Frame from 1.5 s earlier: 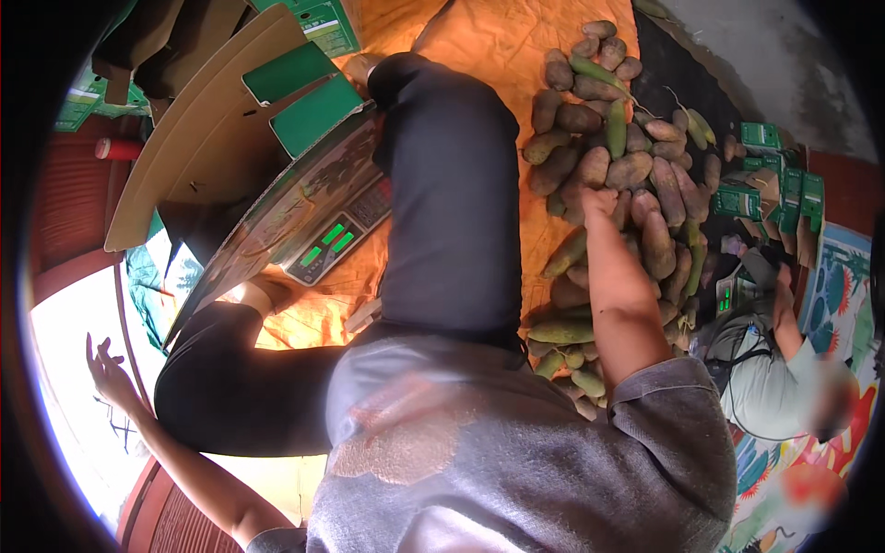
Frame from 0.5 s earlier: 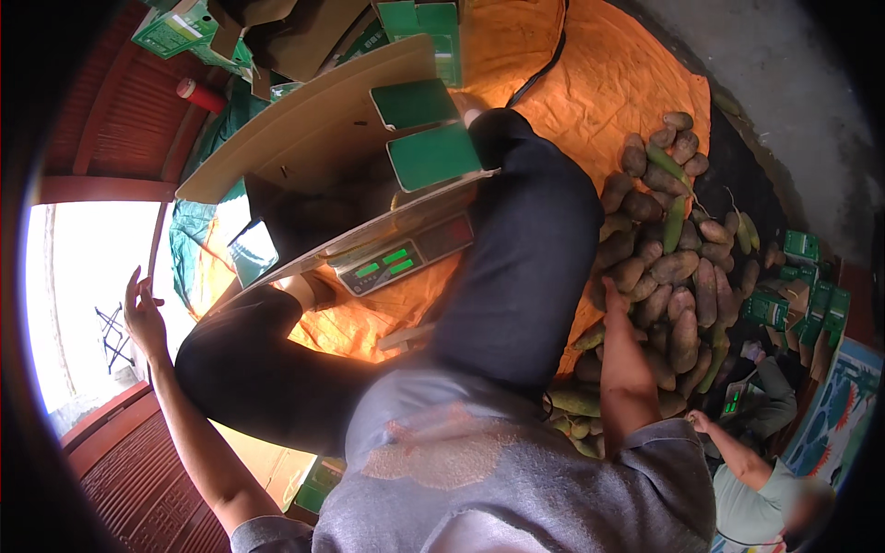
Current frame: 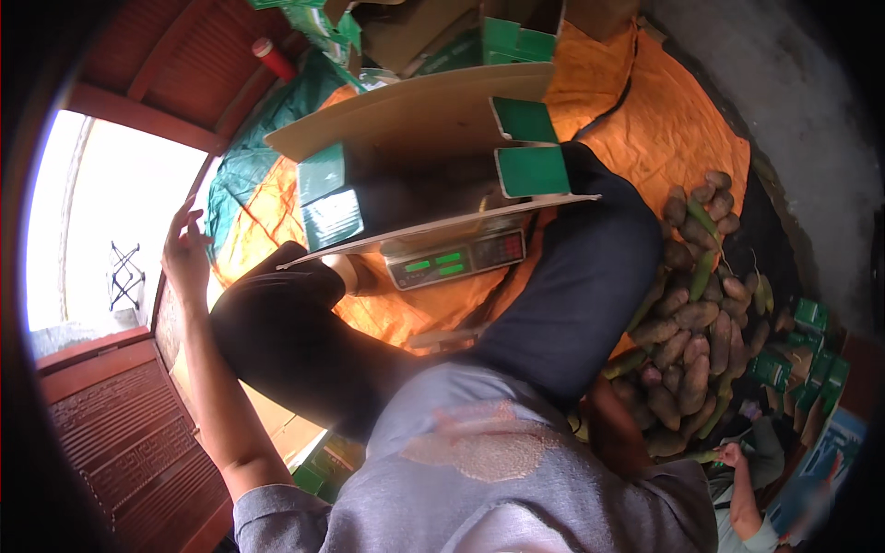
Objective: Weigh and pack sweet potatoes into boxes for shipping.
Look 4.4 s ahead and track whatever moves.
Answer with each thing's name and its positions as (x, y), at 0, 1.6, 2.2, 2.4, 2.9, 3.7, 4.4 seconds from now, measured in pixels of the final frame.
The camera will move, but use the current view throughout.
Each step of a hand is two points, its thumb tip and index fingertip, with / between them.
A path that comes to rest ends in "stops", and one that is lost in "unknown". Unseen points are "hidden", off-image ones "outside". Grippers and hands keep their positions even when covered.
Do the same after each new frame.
left hand: (191, 227)/(192, 205) (323, 226)/(325, 222) (306, 239)/(304, 235) (303, 240)/(295, 240) (314, 246)/(301, 241) (201, 249)/(201, 230) (229, 271)/(232, 258)
right hand: (652, 380)/(664, 373) (445, 197)/(404, 145) (445, 192)/(405, 145) (454, 194)/(424, 153) (418, 175)/(401, 132) (732, 153)/(714, 124) (653, 120)/(642, 111)

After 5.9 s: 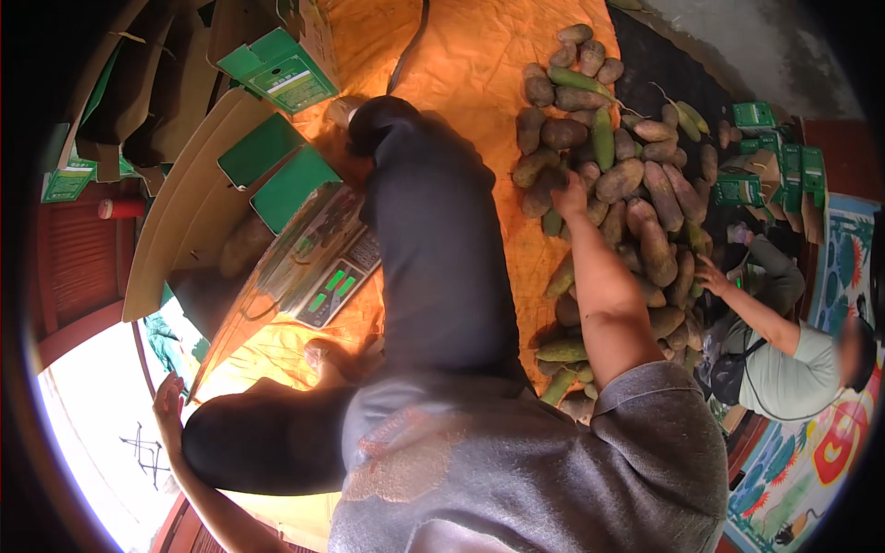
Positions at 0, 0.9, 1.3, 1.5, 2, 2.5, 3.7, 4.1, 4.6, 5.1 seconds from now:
green cardboard box: (249, 228) (249, 228) (249, 228) (249, 228) (260, 235) (263, 245) (243, 261) (231, 260) (230, 269) (230, 269)
long brown sweet potato: (543, 192) (579, 256) (586, 222) (589, 206) (599, 135) (243, 78) (216, 175) (207, 290) hidden hidden
left hand: (172, 384)/(172, 371) (174, 399)/(173, 385) (169, 398)/(165, 383) (162, 403)/(153, 386) (229, 356)/(215, 331) (229, 354)/(223, 331) (244, 397)/(231, 378) (227, 389)/(216, 368) (133, 368)/(128, 353) (115, 362)/(112, 342)
right hand: (556, 188)/(569, 168) (540, 261)/(557, 239) (579, 285)/(599, 266) (522, 260)/(547, 239) (599, 150)/(639, 129) (265, 82)/(275, 1) (241, 199)/(243, 107) (207, 265)/(186, 229) (563, 46)/(547, 62) (600, 160)/(597, 162)

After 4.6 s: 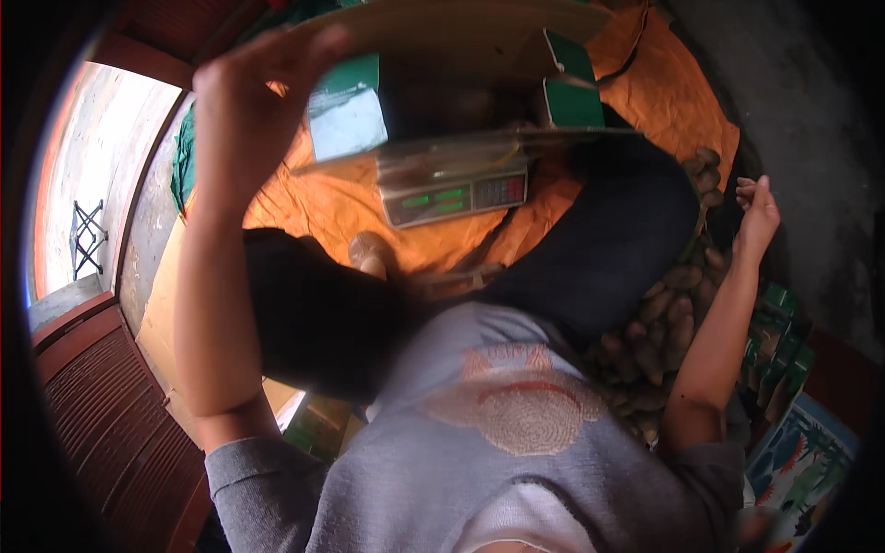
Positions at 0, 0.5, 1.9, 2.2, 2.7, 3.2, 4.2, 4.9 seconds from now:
green cardboard box: (456, 97) (456, 97) (417, 84) (242, 114) (178, 335) (258, 414) (238, 434) hidden
left hand: (331, 53)/(334, 37) (272, 35)/(282, 19) (347, 22)/(348, 18) (213, 84)/(206, 88) (142, 346)/(139, 354) (199, 446)/(199, 445) (287, 177)/(318, 127) (698, 429)/(716, 384)
right hand: (759, 180)/(742, 178) (703, 248)/(699, 248) (576, 104)/(570, 101) (419, 20)/(410, 22) (226, 319)/(228, 317) (218, 390)/(200, 400) (656, 63)/(633, 19) (370, 146)/(367, 141)

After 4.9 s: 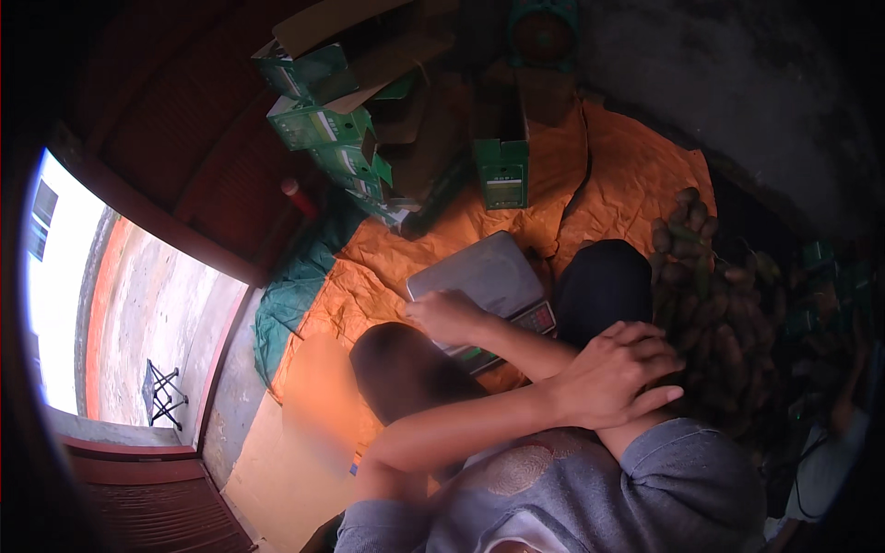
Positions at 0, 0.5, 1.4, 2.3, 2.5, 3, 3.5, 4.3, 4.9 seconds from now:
green cardboard box: (503, 152) (503, 152) (503, 152) (503, 152) (510, 153) (512, 147) (512, 159) (465, 257) (452, 271)
left hand: (671, 394)/(675, 360) (758, 391)/(750, 381) (758, 376)/(745, 370) (651, 354)/(668, 302) (587, 347)/(616, 284) (458, 267)/(467, 248) (430, 230)/(432, 216) (383, 269)/(374, 257) (374, 249)/(374, 244)
right hand: (420, 316)/(418, 314) (466, 316)/(458, 316) (476, 348)/(473, 348) (482, 217)/(476, 205) (511, 167)/(500, 143) (519, 141)/(522, 139) (524, 117)/(531, 115) (394, 344)/(389, 337) (524, 253)/(517, 251)

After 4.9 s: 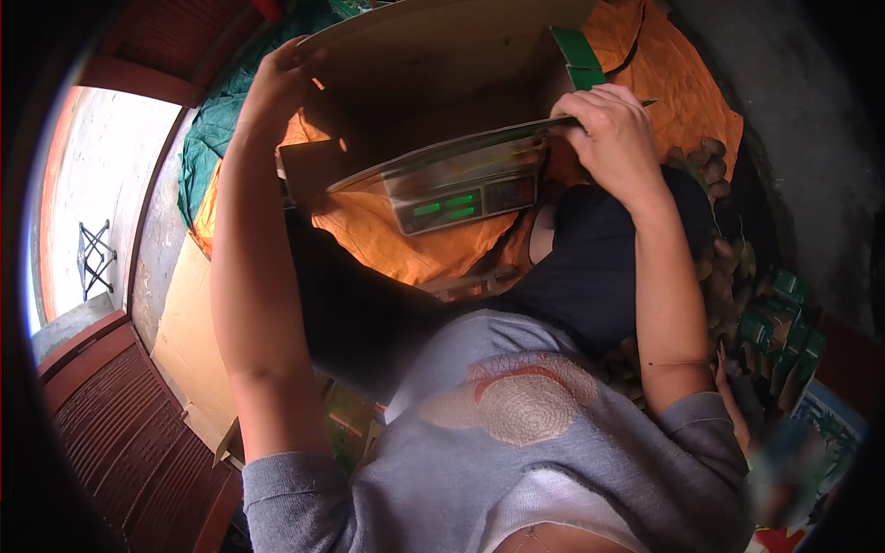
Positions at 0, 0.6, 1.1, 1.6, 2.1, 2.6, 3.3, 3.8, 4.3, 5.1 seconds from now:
green cardboard box: (436, 104) (443, 111) (441, 108) (451, 102) (451, 102) (451, 102) (451, 102) (451, 102) (467, 114) (448, 129)
green sweet potato: hidden hidden hidden hidden (602, 372) (602, 372) (591, 371) (755, 203) (397, 96) hidden
left hand: (327, 51)/(330, 44) (323, 39)/(328, 34) (320, 43)/(319, 37) (325, 33)/(324, 20) (179, 61)/(183, 59) (163, 114)/(162, 106) (179, 129)/(170, 120) outside (374, 16)/(373, 6) (355, 28)/(375, 9)
right hand: (572, 120)/(565, 113) (569, 124)/(564, 120) (567, 117)/(565, 121) (733, 134)/(748, 110) (709, 263)/(714, 254) (635, 326)/(638, 320) (594, 379)/(596, 359) (743, 224)/(768, 208) (465, 109)/(442, 85) (514, 29)/outside

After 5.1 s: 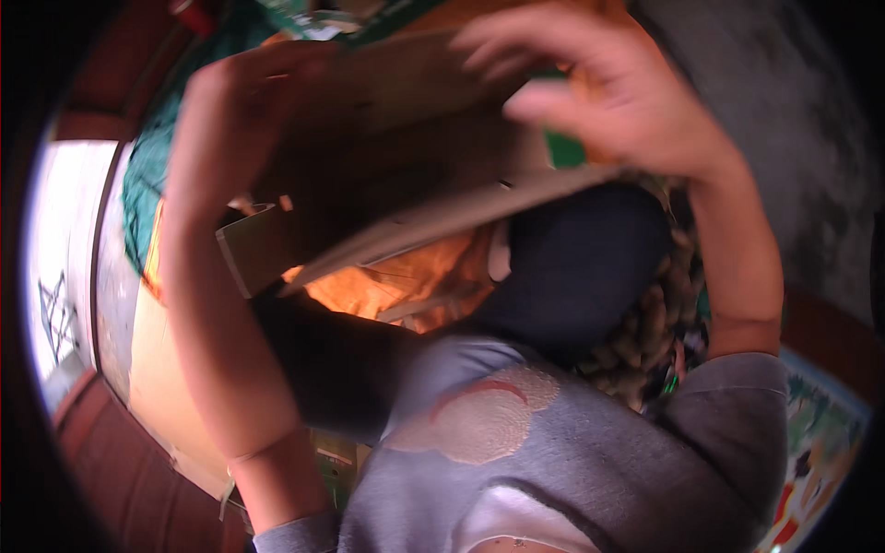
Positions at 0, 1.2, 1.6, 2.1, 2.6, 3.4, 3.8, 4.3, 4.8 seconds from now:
green cardboard box: (408, 159) (404, 126) (404, 126) (422, 156) (445, 161) (414, 137) stops
reddish-brown sweet potato: hidden (647, 315) (662, 269) (646, 85) (444, 140) hidden hidden hidden (484, 148)
dark brown sweet potato: (627, 347) (627, 347) (627, 347) (627, 347) (627, 347) (627, 347) (625, 343) (617, 345) (694, 248)
left hand: (302, 76)/(326, 45) (147, 183)/(152, 162) (147, 125)/(156, 95) (335, 85)/(335, 69) (311, 83)/(331, 74) (246, 66)/(261, 33) (137, 176)/(142, 152) (153, 210)/(155, 192) (232, 44)/(249, 29)
right hand: (519, 105)/(471, 43) (635, 337)/(662, 323) (652, 293)/(676, 269) (662, 179)/(661, 47) (467, 161)/(447, 124) (704, 238)/(709, 224) (629, 336)/(644, 320) (614, 356)/(631, 333) (691, 244)/(707, 239)

